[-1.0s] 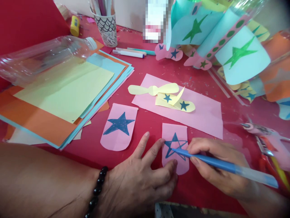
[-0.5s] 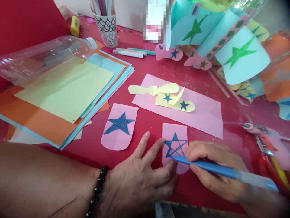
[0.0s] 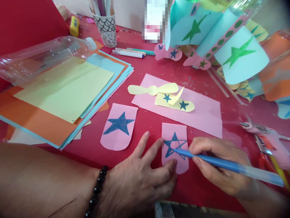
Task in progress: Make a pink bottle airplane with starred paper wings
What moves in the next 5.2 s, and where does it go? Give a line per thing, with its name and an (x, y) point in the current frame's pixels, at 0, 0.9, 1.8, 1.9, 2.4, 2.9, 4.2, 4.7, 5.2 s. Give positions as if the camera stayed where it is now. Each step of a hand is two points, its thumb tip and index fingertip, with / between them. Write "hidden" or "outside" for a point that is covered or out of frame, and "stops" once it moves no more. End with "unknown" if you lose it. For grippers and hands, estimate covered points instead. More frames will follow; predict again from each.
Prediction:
blue marker pen: (228, 166) (226, 167) (228, 167) (229, 165) (225, 170) (235, 168) (238, 163) (243, 156) (241, 149)
left hand: (165, 189)/(177, 177) (164, 190)/(177, 177) (163, 190)/(177, 178) (163, 190)/(177, 178) (164, 190)/(177, 178) (165, 191)/(178, 177) (164, 190)/(178, 177) (164, 193)/(177, 177) (159, 209)/(176, 156)
right hand: (195, 155)/(195, 157) (194, 158)/(193, 160) (194, 156)/(196, 160) (194, 156)/(196, 159) (193, 161)/(192, 164) (199, 156)/(201, 161) (200, 152)/(203, 156) (209, 144)/(207, 144) (213, 139)/(207, 130)

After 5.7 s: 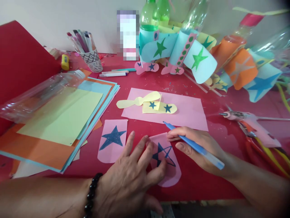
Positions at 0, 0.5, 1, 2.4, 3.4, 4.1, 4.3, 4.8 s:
blue marker pen: (194, 145) (208, 144) (202, 142) (200, 146) (202, 148) stops
pink paper wing with partly colored blue star: (163, 157) (165, 144) (166, 150) stops
left hand: (162, 215)/(165, 160) (166, 197)/(156, 166) (166, 196)/(165, 169) (165, 195)/(165, 172) (165, 195)/(165, 172) stops
right hand: (176, 144)/(169, 137) (194, 142)/(178, 131) (182, 140)/(180, 140) (180, 144)/(180, 144) (180, 146)/(180, 148) stops

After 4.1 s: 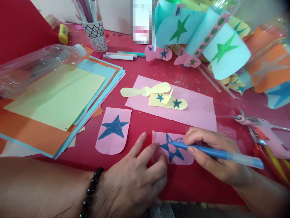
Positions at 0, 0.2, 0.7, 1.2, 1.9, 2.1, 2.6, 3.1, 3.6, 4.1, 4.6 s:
blue marker pen: (216, 153) (215, 152) (216, 153) (219, 152) (218, 154) (219, 152) (218, 154) (218, 155) (222, 153) (221, 153) (225, 153)
right hand: (189, 148)/(188, 149) (189, 148)/(187, 149) (190, 147)/(189, 147) (191, 145)/(190, 147) (192, 148)/(192, 150) (192, 146)/(192, 148) (191, 148)/(191, 149) (190, 149)/(189, 150) (192, 147)/(193, 149) (192, 147)/(192, 149) (195, 147)/(196, 148)

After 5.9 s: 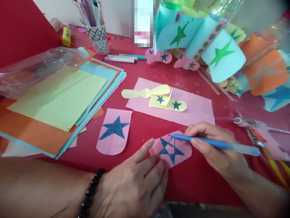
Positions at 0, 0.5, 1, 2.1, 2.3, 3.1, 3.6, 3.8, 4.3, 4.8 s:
blue marker pen: (214, 144) (207, 142) (207, 138) (212, 153) (214, 154) (214, 156) stops
left hand: (170, 197)/(171, 174) (166, 195)/(173, 184) (163, 191)/(169, 165) (162, 197)/(172, 172) stops
right hand: (192, 138)/(189, 136) (190, 141)/(184, 136) (193, 137)/(187, 133) (187, 148)/(187, 149) (187, 149)/(187, 149) (187, 152)/(188, 152) (187, 150)/(186, 151) (186, 153)/(186, 153) stops

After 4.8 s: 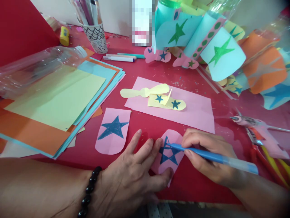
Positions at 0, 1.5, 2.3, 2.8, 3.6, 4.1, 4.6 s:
blue marker pen: (212, 156) (214, 155) (213, 159) (215, 155) (217, 156) (216, 159) (218, 159)

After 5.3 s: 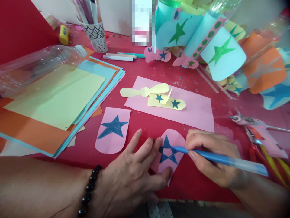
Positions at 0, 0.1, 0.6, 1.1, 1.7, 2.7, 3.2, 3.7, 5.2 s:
blue marker pen: (219, 158) (220, 158) (223, 160) (223, 162) (222, 161) (223, 164) (220, 162) (222, 168) (220, 170)
right hand: (190, 153)/(190, 155) (190, 152)/(190, 155) (192, 154)/(193, 157) (191, 156)/(193, 160) (193, 156)/(193, 159) (192, 159)/(193, 163) (191, 157)/(191, 158) (191, 162)/(193, 167) (189, 163)/(190, 166)

